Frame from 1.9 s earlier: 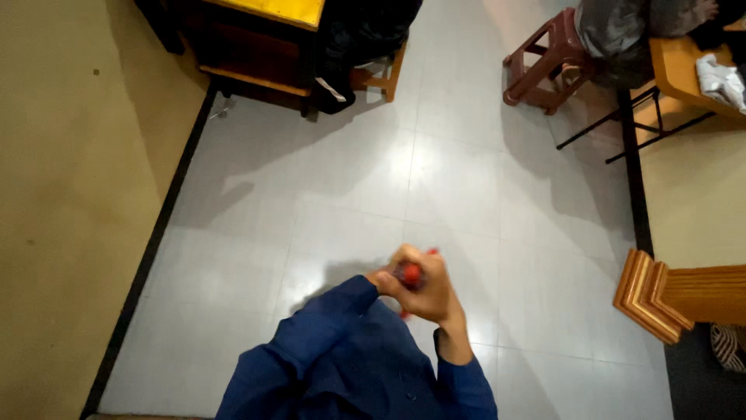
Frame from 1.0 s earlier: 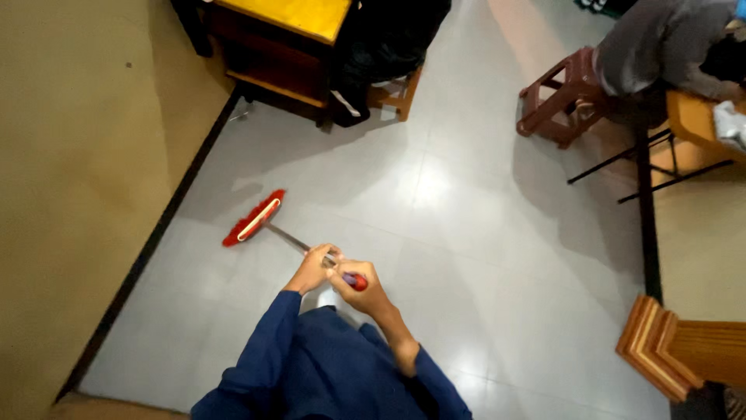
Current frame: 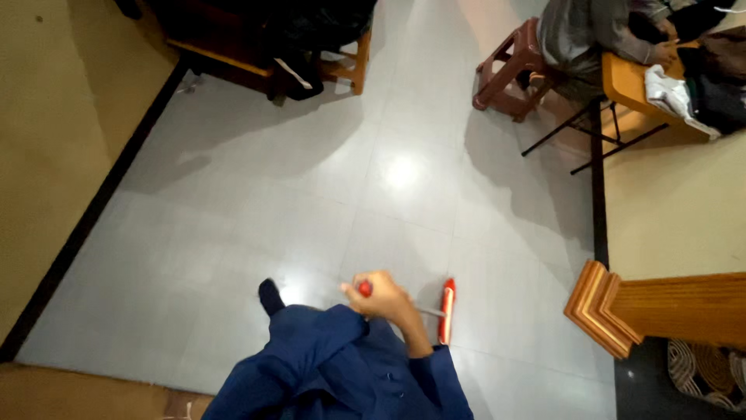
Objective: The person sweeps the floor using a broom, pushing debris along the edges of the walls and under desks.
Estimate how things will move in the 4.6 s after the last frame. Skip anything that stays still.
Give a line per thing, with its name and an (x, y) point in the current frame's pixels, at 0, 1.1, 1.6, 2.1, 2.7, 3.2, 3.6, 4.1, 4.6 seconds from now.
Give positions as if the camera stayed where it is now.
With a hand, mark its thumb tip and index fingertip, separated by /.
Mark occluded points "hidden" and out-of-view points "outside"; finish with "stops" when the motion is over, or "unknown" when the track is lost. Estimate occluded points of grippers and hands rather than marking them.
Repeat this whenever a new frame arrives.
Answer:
red broom with metal handle: (429, 312) (59, 170) (58, 177) (111, 206) (296, 256) (386, 285) (311, 263) (91, 89) (105, 91)
left hand: (406, 299)/(412, 294) (151, 187)/(145, 178) (137, 194)/(133, 190) (187, 208)/(186, 208) (345, 267)/(353, 256) (344, 287)/(369, 277) (310, 239)/(337, 234) (183, 121)/(176, 113) (173, 130)/(168, 116)
right hand: (346, 284)/(364, 295) (99, 217)/(119, 223) (94, 208)/(106, 209) (144, 226)/(158, 230) (304, 265)/(320, 273) (278, 286)/(293, 287) (257, 268)/(271, 263) (115, 122)/(137, 138) (131, 103)/(146, 114)

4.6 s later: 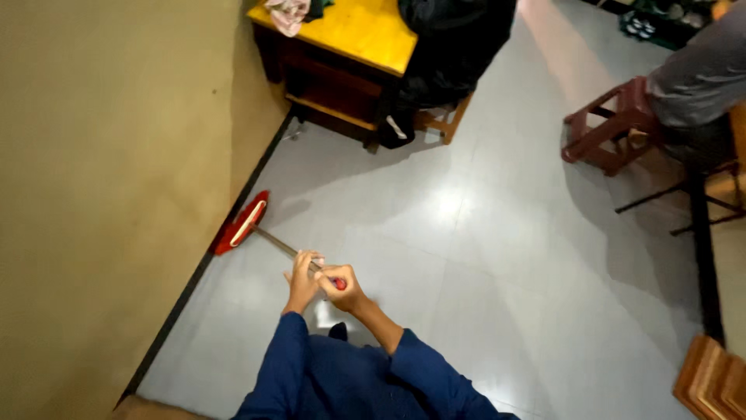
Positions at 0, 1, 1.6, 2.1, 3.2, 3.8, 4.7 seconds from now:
red broom with metal handle: (282, 246) (433, 336) outside (458, 391) outside outside (497, 291)
left hand: (323, 269)/(320, 255) (461, 350)/(456, 358) (493, 405)/(490, 396) (484, 389)/(486, 373) outside outside (501, 329)/(495, 328)
right hand: (317, 273)/(327, 283) (476, 367)/(484, 393) (426, 400)/(438, 408) outside outside (502, 395)/(505, 410) (551, 331)/(533, 342)

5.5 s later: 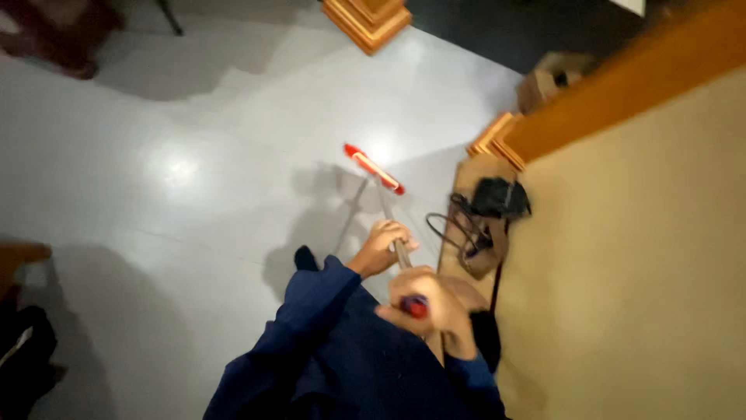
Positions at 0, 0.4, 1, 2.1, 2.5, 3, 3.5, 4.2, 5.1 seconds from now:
red broom with metal handle: (389, 216) (436, 252) (450, 219) (457, 164) (433, 222) outside outside outside outside
left hand: (416, 247)/(405, 243) (454, 279)/(441, 278) (457, 246)/(442, 251) (389, 258)/(384, 256) (444, 264)/(438, 260) (465, 355)/(459, 344) outside outside (398, 364)/(384, 367)
right hand: (380, 311)/(407, 309) (514, 308)/(506, 315) (470, 292)/(489, 300) (423, 194)/(439, 202) (430, 300)/(442, 287) outside outside outside outside

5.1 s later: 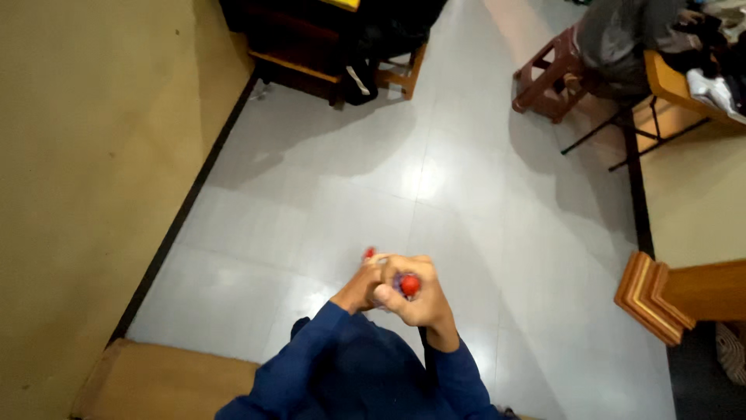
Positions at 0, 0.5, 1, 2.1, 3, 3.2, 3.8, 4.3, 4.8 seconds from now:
red broom with metal handle: (385, 266) (288, 249) (374, 252) (449, 235) (273, 133) (202, 147) (277, 163) (416, 220) (457, 232)
left hand: (399, 292)/(400, 279) (325, 269)/(316, 252) (402, 262)/(402, 248) (484, 337)/(501, 334) (261, 167)/(261, 156) (246, 176)/(239, 162) (318, 190)/(318, 185) (436, 236)/(432, 236) (425, 244)/(423, 239)
right hand: (372, 295)/(388, 294) (317, 278)/(313, 276) (407, 255)/(416, 263) (408, 219)/(425, 231) (318, 115)/(331, 145) (227, 148)/(235, 160) (301, 145)/(313, 165) (409, 182)/(423, 201) (382, 213)/(397, 222)

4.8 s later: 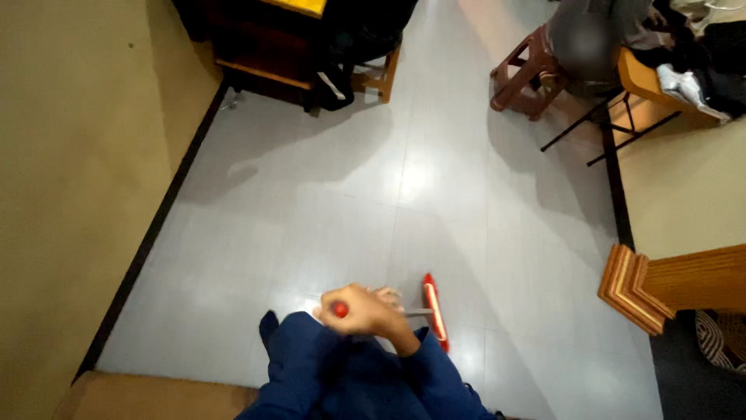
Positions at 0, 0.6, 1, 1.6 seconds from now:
red broom with metal handle: (410, 312) (214, 226) (147, 154) (166, 167)
left hand: (384, 313)/(382, 306) (252, 217)/(246, 214) (198, 186)/(198, 176) (233, 200)/(239, 197)
right hand: (317, 326)/(335, 330) (223, 226)/(229, 239) (157, 175)/(169, 184) (152, 154)/(158, 169)

